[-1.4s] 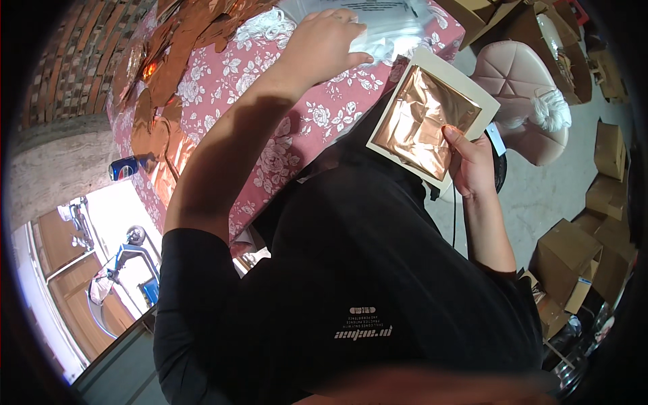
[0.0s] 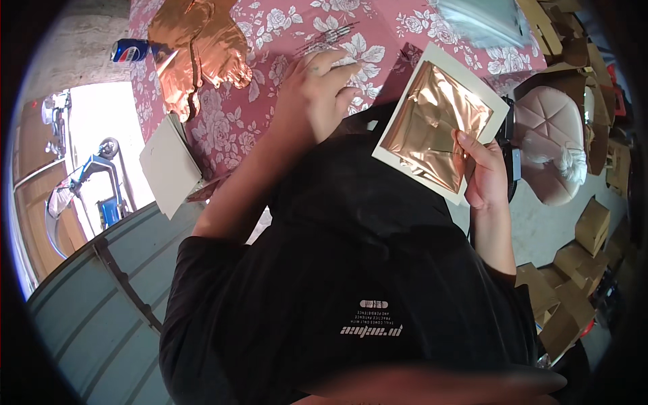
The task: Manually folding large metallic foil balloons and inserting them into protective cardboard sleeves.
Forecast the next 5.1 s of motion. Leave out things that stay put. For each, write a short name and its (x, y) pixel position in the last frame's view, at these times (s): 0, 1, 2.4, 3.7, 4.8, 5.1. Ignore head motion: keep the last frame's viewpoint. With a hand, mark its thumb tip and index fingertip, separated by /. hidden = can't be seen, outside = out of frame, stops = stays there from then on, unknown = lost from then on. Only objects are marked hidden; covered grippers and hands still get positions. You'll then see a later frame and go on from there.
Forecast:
folded copper foil balloon on backing card: (440, 124) (410, 134) (401, 100) (391, 80) (359, 108) (361, 106)
clear plastic bag with warning text: (329, 43) (325, 47) (316, 67) (310, 51) (331, 37) (320, 38)
left hand: (354, 92)/(359, 70) (343, 79)/(347, 74) (361, 94)/(363, 73) (356, 91)/(359, 79) (339, 44)/(354, 38) (337, 37)/(342, 37)
right hand: (461, 135)/(458, 121) (434, 133)/(429, 130) (411, 104)/(409, 95) (398, 97)/(400, 81) (379, 108)/(375, 95) (399, 92)/(388, 77)

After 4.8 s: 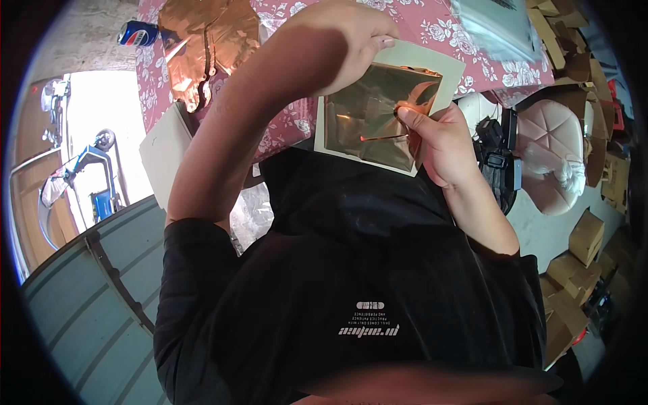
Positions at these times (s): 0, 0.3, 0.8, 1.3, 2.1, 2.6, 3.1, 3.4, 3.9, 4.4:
folded copper foil balloon on backing card: (385, 109) (387, 108) (372, 111) (382, 91) (358, 62) (355, 64) (350, 64) (350, 74) (349, 91) (349, 97)
clear plastic bag with warning text: (364, 35) (355, 35) (336, 34) (315, 35) (296, 32) (296, 37) (290, 35) (296, 32) (307, 43) (312, 55)
left hand: (374, 42)/(386, 39) (371, 36)/(373, 36) (368, 42)/(380, 41) (325, 14)/outside (313, 68)/(320, 46) (322, 73)/(327, 51) (314, 75)/(325, 51) (320, 90)/(327, 67) (314, 119)/(321, 109) (318, 120)/(324, 111)
right hand: (402, 111)/(398, 98) (425, 97)/(414, 81) (424, 79)/(402, 68) (444, 69)/(419, 52) (377, 115)/(375, 106) (383, 104)/(378, 102) (380, 117)/(377, 111) (409, 91)/(392, 87) (413, 108)/(399, 89) (407, 108)/(402, 93)

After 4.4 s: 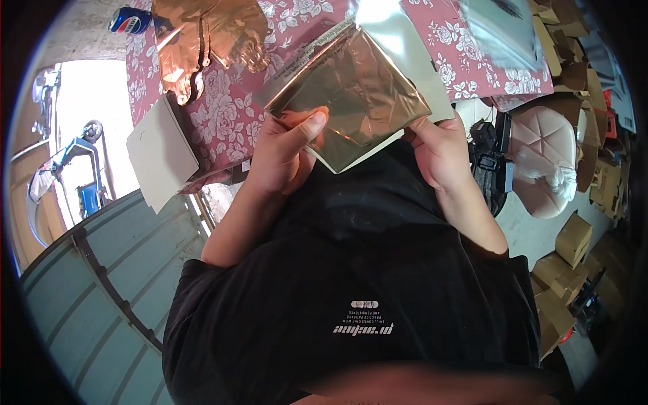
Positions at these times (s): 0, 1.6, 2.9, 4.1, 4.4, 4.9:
folded copper foil balloon on backing card: (352, 95) (347, 72) (331, 54) (339, 60) (346, 66) (360, 82)
clear plastic bag with warning text: (316, 49) (326, 46) (319, 42) (335, 56) (345, 63) (360, 82)
left hand: (318, 117)/(325, 108) (327, 100)/(339, 74) (333, 99)/(348, 82) (333, 122)/(339, 102) (239, 93)/(250, 57) (300, 85)/(309, 71)
right hand: (412, 109)/(406, 94) (370, 110)/(377, 90) (357, 96)/(377, 70) (382, 105)/(398, 110) (393, 109)/(408, 110) (416, 108)/(414, 93)

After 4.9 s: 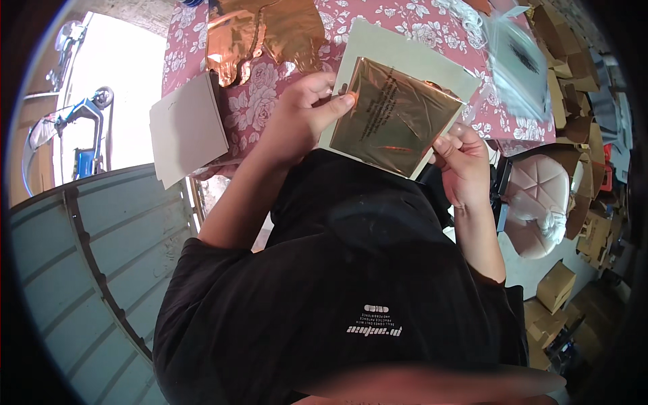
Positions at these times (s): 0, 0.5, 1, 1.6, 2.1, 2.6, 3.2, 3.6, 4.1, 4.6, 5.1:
folded copper foil balloon on backing card: (399, 106) (392, 120) (392, 120) (391, 127) (393, 132) (389, 138) (382, 123) (385, 120) (364, 83) (367, 68) (369, 75)
clear plastic bag with warning text: (399, 106) (392, 120) (392, 120) (391, 127) (393, 132) (389, 138) (384, 120) (388, 116) (366, 82) (369, 68) (369, 75)
left hand: (350, 96)/(357, 86) (327, 84)/(340, 88) (326, 91)/(341, 99) (332, 104)/(340, 101) (330, 111)/(343, 107) (334, 114)/(351, 106) (357, 122)/(360, 108) (364, 114)/(362, 98) (347, 71)/(334, 52) (393, 117)/(389, 77) (394, 125)/(397, 98)
right hand: (439, 139)/(440, 126) (431, 147)/(435, 143) (432, 154)/(429, 151) (430, 153)/(431, 151) (430, 167)/(429, 161) (432, 160)/(425, 161) (431, 140)/(427, 128) (433, 120)/(432, 129) (491, 75)/(493, 70) (529, 3)/outside outside

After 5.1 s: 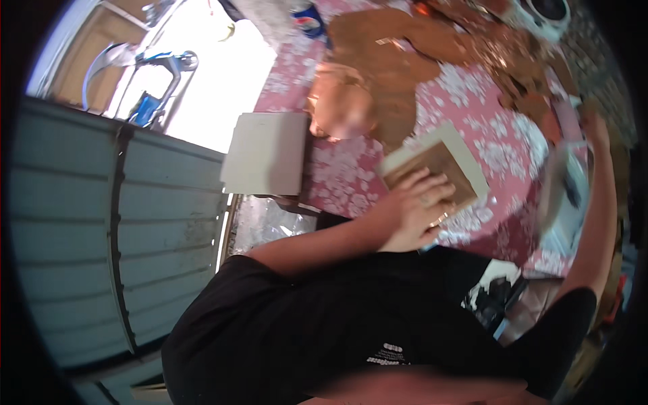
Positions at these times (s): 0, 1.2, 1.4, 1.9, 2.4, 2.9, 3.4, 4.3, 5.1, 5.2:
folded copper foil balloon on backing card: (433, 177) (434, 177) (428, 178) (431, 177) (430, 174) (431, 174) (431, 193) (433, 205) (431, 237) (432, 251)
clear plastic bag with warning text: (433, 177) (436, 177) (431, 180) (433, 178) (431, 175) (432, 175) (433, 194) (435, 203) (433, 234) (434, 248)
thin translucent inflation straw: hidden (485, 228) (481, 217) (477, 201) (471, 191) hidden hidden hidden hidden hidden
thin adhesive liner strip: hidden hidden hidden hidden hidden hidden hidden (487, 190) (450, 179) (453, 190)
left hand: (437, 228)/(448, 206) (457, 218)/(471, 204) (452, 206)/(457, 196) (454, 206)/(456, 199) (455, 208)/(458, 199) (454, 211)/(458, 200) (461, 199)/(484, 184) (446, 168)/(447, 149) (406, 166)/(405, 156) (432, 205)/(438, 195)
right hand: (580, 115)/(581, 117) (493, 252)/(497, 245) (488, 237)/(492, 231) (485, 214)/(489, 208) (480, 206)/(486, 199) (489, 205)/(499, 201) (461, 255)/(466, 261) (455, 250)/(472, 234) (492, 229)/(494, 210) (486, 231)/(488, 211)

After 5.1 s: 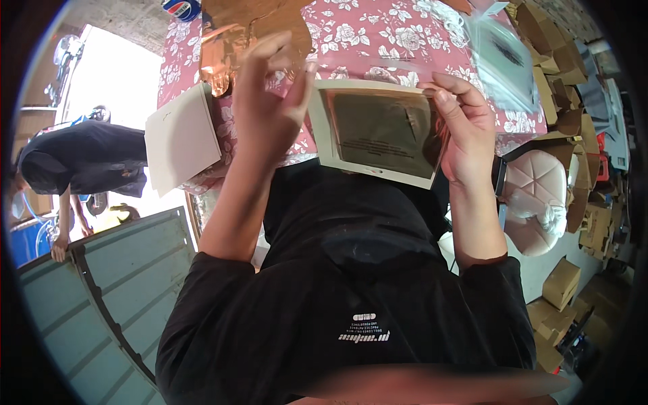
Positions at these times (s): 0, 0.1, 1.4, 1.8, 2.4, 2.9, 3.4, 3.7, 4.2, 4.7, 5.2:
folded copper foil balloon on backing card: (379, 132) (385, 142) (394, 169) (405, 150) (420, 135) (410, 146) (384, 180) (382, 180) (381, 185) (382, 174) (377, 180)
clear plastic bag with warning text: (379, 128) (385, 137) (395, 171) (404, 149) (418, 135) (408, 146) (382, 178) (381, 180) (379, 185) (380, 174) (375, 180)
thin translucent inflation straw: hidden hidden hidden (349, 165) (367, 141) (355, 157) (328, 206) (326, 206) (326, 212) (329, 204) hidden
thin adhesive liner strip: (370, 63) (376, 68) (416, 92) (271, 59) hidden hidden hidden hidden hidden hidden hidden
left hand: (315, 67)/(309, 58) (356, 84)/(354, 66) (405, 99)/(411, 84) (174, 63)/(185, 58) (248, 239)/(245, 238) (251, 195)/(275, 178) (326, 133)/(346, 114) (314, 138)/(339, 132) (307, 146)/(334, 150) (329, 151)/(334, 134) (344, 156)/(346, 128)
right hand: (441, 94)/(434, 77) (434, 94)/(426, 75) (420, 124)/(412, 101) (482, 116)/(475, 99) (492, 105)/(485, 92) (484, 110)/(476, 96) (446, 131)/(441, 117) (446, 136)/(447, 127) (448, 146)/(447, 141) (449, 124)/(450, 117) (398, 153)/(404, 150)

